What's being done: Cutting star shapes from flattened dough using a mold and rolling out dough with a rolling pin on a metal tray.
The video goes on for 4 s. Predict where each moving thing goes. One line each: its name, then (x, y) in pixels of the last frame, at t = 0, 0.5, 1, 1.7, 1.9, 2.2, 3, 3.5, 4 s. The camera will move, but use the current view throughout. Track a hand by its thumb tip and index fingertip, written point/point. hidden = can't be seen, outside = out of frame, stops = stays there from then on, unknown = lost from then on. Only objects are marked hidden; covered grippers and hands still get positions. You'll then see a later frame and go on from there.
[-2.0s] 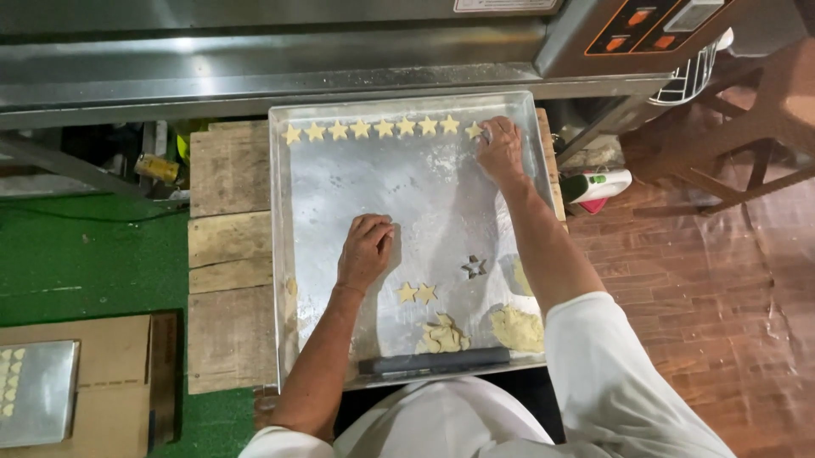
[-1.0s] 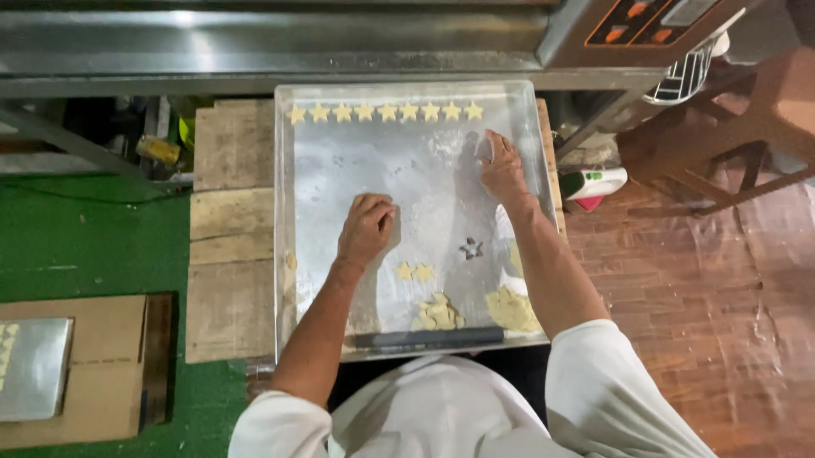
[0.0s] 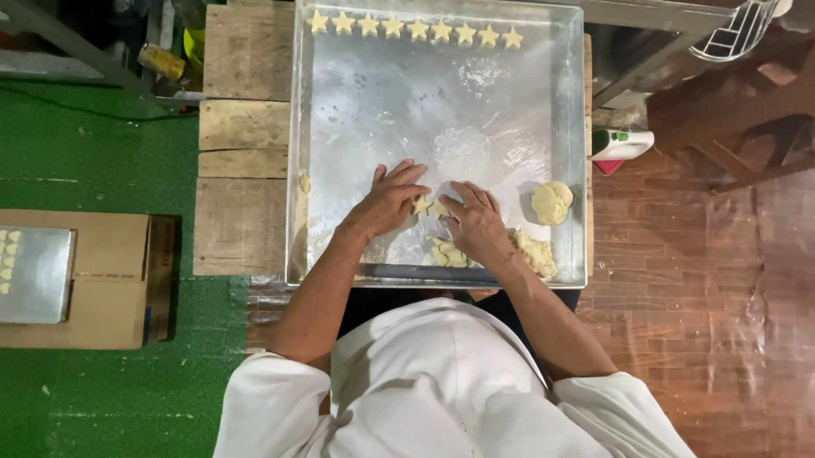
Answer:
star-shaped dough piece: (437, 209) (437, 209) (439, 208) (450, 181) (455, 179) (502, 123) (523, 69) (532, 36) (536, 33)
left hand: (412, 200)/(430, 194) (412, 201)/(429, 194) (416, 200)/(429, 193) (444, 185)/(447, 188) (446, 181)/(450, 186) (392, 140)/(393, 137) stops
right hand: (446, 222)/(442, 200) (440, 219)/(441, 207) (442, 218)/(441, 206) (461, 186)/(470, 155) (463, 185)/(469, 155) (513, 127)/(515, 105) (525, 84)/(529, 71) (532, 50)/(537, 39) (536, 53)/(545, 31)

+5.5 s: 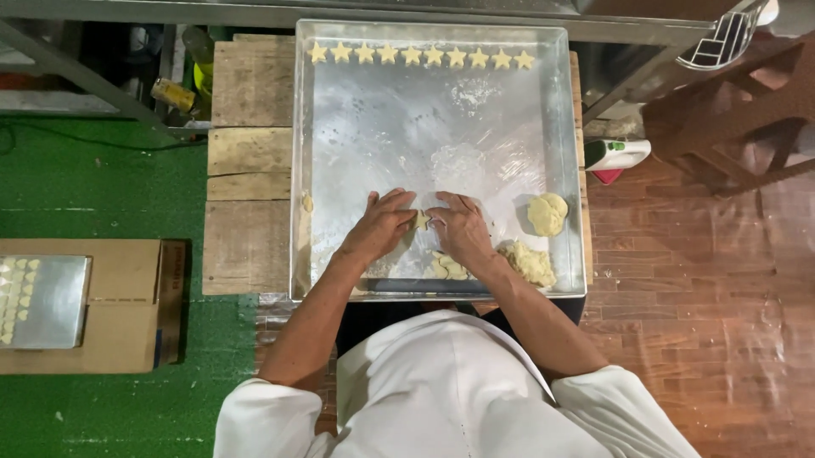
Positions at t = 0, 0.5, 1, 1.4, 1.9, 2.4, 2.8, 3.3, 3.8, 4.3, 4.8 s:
star-shaped dough piece: (422, 220) (421, 219) (421, 221) (421, 221) (423, 220) (420, 221) (416, 219) (418, 220) (417, 218) (433, 209) (452, 201)
left hand: (410, 224)/(419, 216) (412, 220)/(416, 216) (409, 221)/(416, 216) (413, 219)/(417, 217) (415, 218)/(422, 209) (407, 216)/(420, 214) (401, 217)/(418, 211) (402, 220)/(415, 210) (402, 220)/(415, 208) (415, 206)/(424, 204) (449, 200)/(448, 208)
right hand: (435, 224)/(429, 217) (431, 222)/(428, 216) (431, 222)/(427, 218) (429, 220)/(427, 215) (431, 222)/(424, 214) (431, 218)/(421, 212) (424, 224)/(420, 213) (422, 220)/(419, 205) (425, 223)/(422, 212) (446, 210)/(444, 192) (452, 209)/(456, 197)

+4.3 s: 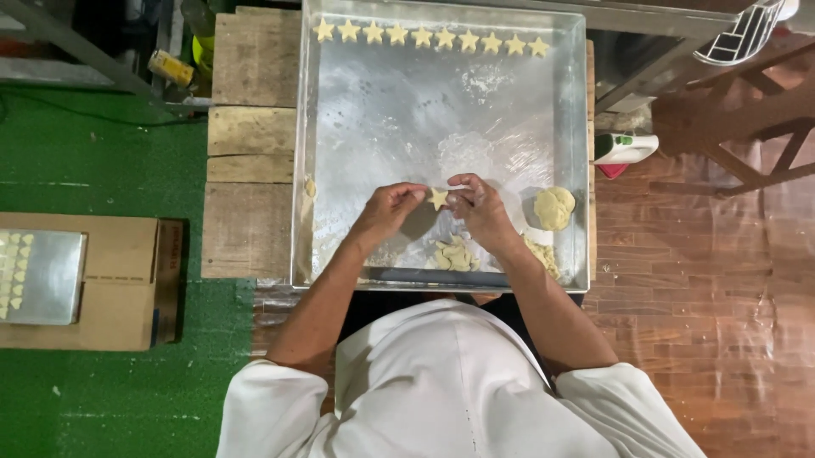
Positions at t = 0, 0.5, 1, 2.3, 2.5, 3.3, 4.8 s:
star-shaped dough piece: (438, 198) (457, 192) (466, 181) (462, 145) (462, 147) (564, 52) (557, 46)
left hand: (420, 195)/(428, 193) (454, 190)/(452, 198) (466, 177)/(463, 187) (424, 151)/(430, 147) (424, 151)/(429, 149) (426, 151)/(433, 143) (430, 145)/(435, 139)
right hand: (450, 200)/(449, 182) (457, 199)/(462, 187) (472, 195)/(477, 181) (482, 155)/(483, 146) (477, 150)/(475, 144) (566, 54)/(565, 50) (568, 56)/(570, 59)

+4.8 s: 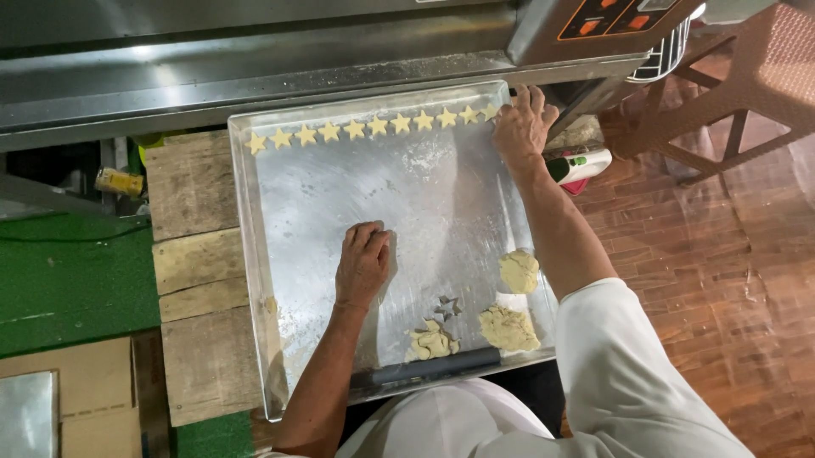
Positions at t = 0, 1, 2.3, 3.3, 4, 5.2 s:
star-shaped dough piece: (489, 112) (489, 111) (494, 114) (491, 115) (491, 113) (491, 132)
right hand: (502, 120)/(504, 121) (499, 114)/(500, 114) (501, 134)/(505, 108) (507, 136)/(506, 113) (503, 122)/(501, 105) (500, 138)/(499, 126)

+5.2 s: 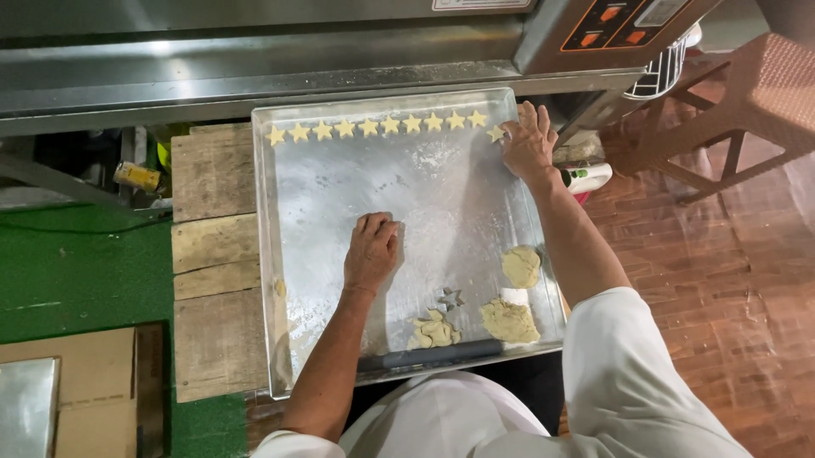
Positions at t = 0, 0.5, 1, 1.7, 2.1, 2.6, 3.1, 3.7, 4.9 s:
metal star cookie cutter: (451, 299) (451, 299) (451, 299) (451, 299) (451, 299) (472, 248) stops
clump of dough scraps: (433, 331) (433, 331) (433, 331) (433, 331) (433, 331) (447, 328) (436, 298) (446, 290) (494, 304)
left hand: (393, 234)/(397, 228) (392, 234)/(397, 229) (393, 232)/(397, 228) (397, 235)/(399, 233) (426, 316)/(427, 311) (439, 342)/(443, 323) (433, 308)/(436, 286) (448, 305)/(445, 279) (508, 325)/(504, 310)
right hand: (504, 141)/(503, 130) (503, 145)/(504, 131) (505, 145)/(504, 133) (518, 183)/(507, 154) (463, 311)/(451, 287) (476, 260)/(468, 237) (479, 316)/(469, 299) (446, 293)/(451, 278) (529, 323)/(519, 313)

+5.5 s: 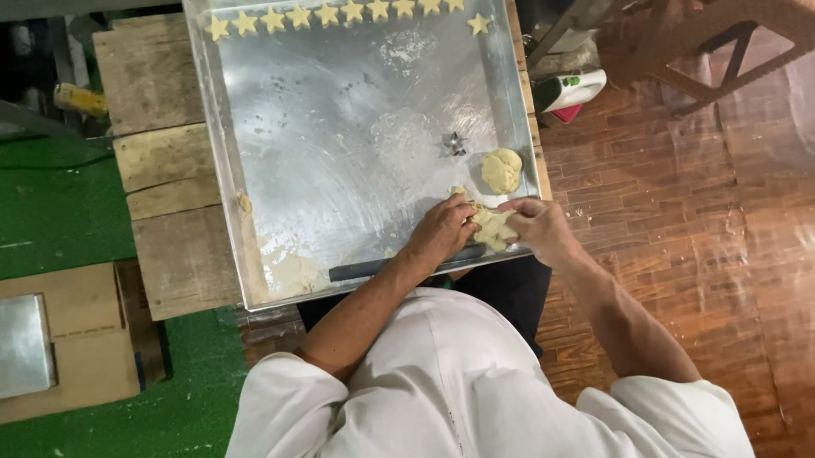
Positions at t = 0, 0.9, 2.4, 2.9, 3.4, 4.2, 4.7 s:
clump of dough scraps: (469, 207) (421, 201) (408, 187) (409, 191) (393, 173) (401, 178) (391, 173)
left hand: (477, 227)/(476, 215) (408, 178)/(416, 162) (371, 146)/(374, 117) (405, 181)/(415, 174) (372, 154)/(388, 160) (413, 198)/(389, 158) (382, 173)/(383, 159)
right hand: (509, 224)/(504, 215) (431, 182)/(421, 164) (432, 170)/(410, 175) (402, 161)/(401, 158) (393, 186)/(394, 161) (408, 174)/(407, 162) (403, 163)/(394, 149)

